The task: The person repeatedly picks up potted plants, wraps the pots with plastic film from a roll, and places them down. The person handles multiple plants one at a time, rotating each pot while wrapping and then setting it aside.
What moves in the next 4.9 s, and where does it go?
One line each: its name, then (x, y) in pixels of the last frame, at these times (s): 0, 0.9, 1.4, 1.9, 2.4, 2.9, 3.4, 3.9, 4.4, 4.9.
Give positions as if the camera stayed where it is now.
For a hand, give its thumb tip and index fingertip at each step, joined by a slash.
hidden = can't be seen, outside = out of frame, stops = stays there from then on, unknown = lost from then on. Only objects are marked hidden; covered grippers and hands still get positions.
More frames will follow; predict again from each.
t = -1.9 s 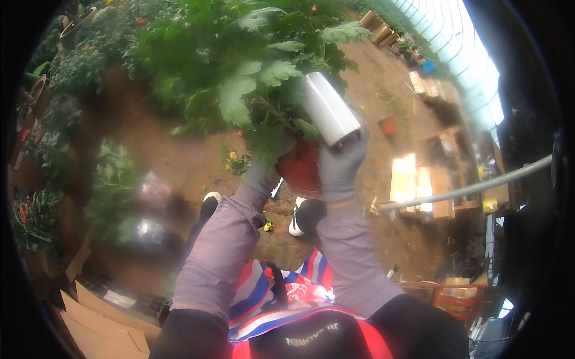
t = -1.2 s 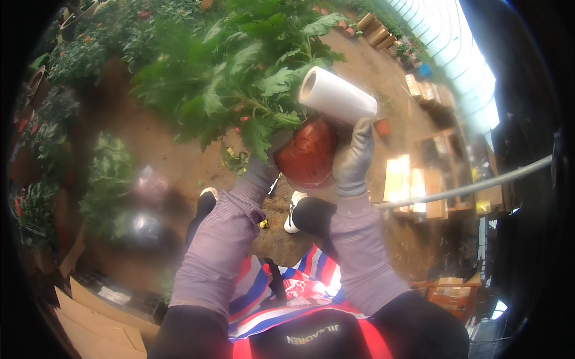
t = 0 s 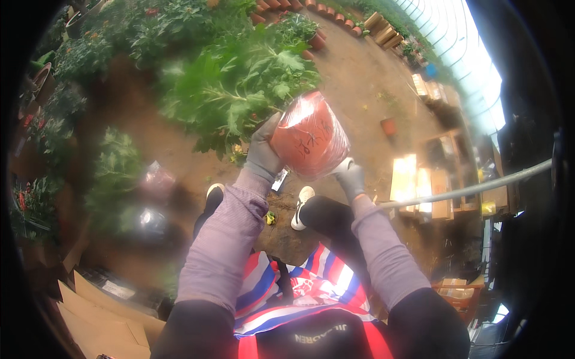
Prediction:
leafy potted plant with jagged leaves: (279, 115) (299, 94) (311, 105) (292, 96) (279, 98) (289, 90) (307, 105) (294, 96) (309, 93) (304, 104)
roll of plastic film: (340, 167) (365, 107) (382, 102) (336, 119) (300, 228) (334, 122) (371, 96) (301, 221) (390, 101) (368, 99)
left hand: (275, 118)/(286, 112) (277, 126)/(290, 113) (300, 140)/(295, 124) (295, 130)/(296, 122) (280, 110)/(292, 103) (309, 129)/(304, 116) (303, 134)/(301, 113) (297, 127)/(301, 112) (296, 138)/(277, 93) (298, 142)/(294, 105)
right hand: (333, 160)/(333, 158) (369, 124)/(366, 107) (340, 121)/(354, 109) (333, 128)/(342, 116) (297, 223)/(302, 204) (327, 140)/(344, 116) (359, 127)/(365, 106) (299, 205)/(305, 192) (371, 126)/(370, 116) (361, 131)/(367, 102)

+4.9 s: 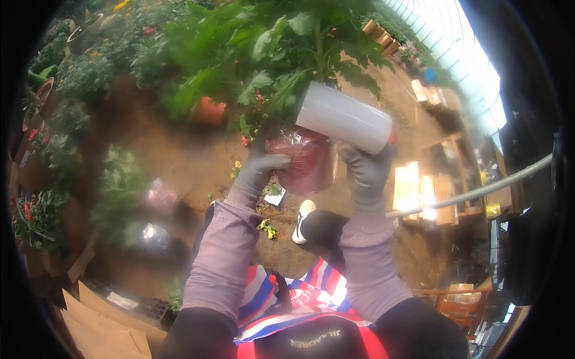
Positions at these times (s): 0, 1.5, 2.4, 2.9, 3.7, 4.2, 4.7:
leafy potted plant with jagged leaves: (295, 121) (167, 142) (181, 155) (175, 153) (173, 166) (179, 156) (179, 156)
roll of plastic film: (345, 118) (288, 225) stops
potted plant with broad leaves: (198, 108) (198, 108) (198, 108) (198, 108) (200, 104) (212, 107) (241, 163)
white paper label: (275, 195) (275, 195) (204, 155) hidden hidden hidden hidden
left hand: (289, 159)/(285, 122) (158, 169)/(160, 162) (174, 186)/(171, 179) (182, 171)/(181, 167) (184, 172)/(174, 183) (180, 176)/(170, 183) (231, 176)/(237, 184)
right hand: (346, 147)/(354, 117) (287, 235)/(289, 231) (218, 164)/(219, 160) (198, 154)/(189, 153) (199, 126)/(197, 113) (219, 108)/(220, 106) (255, 181)/(252, 177)

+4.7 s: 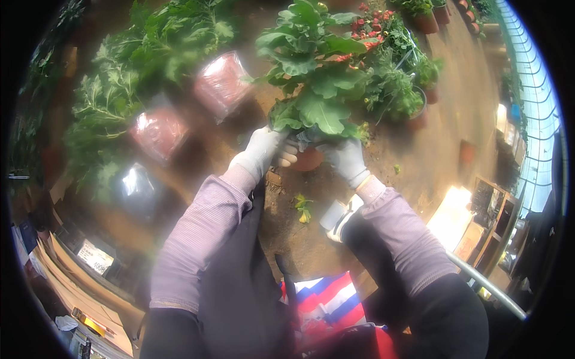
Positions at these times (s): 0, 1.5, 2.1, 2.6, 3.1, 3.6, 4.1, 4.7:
potted plant with broad leaves: (312, 112) (451, 188) (494, 155) (462, 142) (474, 144) (471, 133) (485, 122) (505, 155)
left hand: (285, 121)/(289, 132) (377, 180)/(376, 191) (490, 209)/(517, 182) (449, 194)/(464, 185) (486, 188)/(484, 155) (497, 205)/(515, 190) (462, 199)/(464, 164) (432, 174)/(425, 166)
right hand: (319, 145)/(317, 135) (458, 191)/(409, 131) (487, 226)/(483, 172) (482, 218)/(469, 167) (480, 223)/(474, 175) (481, 207)/(471, 163) (486, 208)/(478, 165) (488, 207)/(478, 158)

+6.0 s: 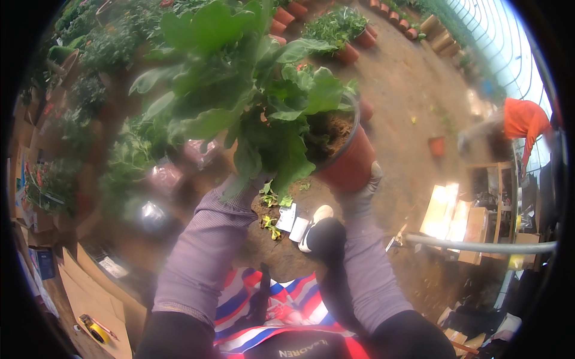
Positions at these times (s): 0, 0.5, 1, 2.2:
potted plant with broad leaves: (305, 121) (310, 117) (310, 122) (328, 118)
left hand: (294, 130)/(287, 109) (310, 132)/(303, 106) (314, 131)/(310, 107) (316, 139)/(305, 114)
right hand: (382, 164)/(352, 141) (374, 156)/(345, 131) (375, 157)/(348, 127) (346, 150)/(343, 121)

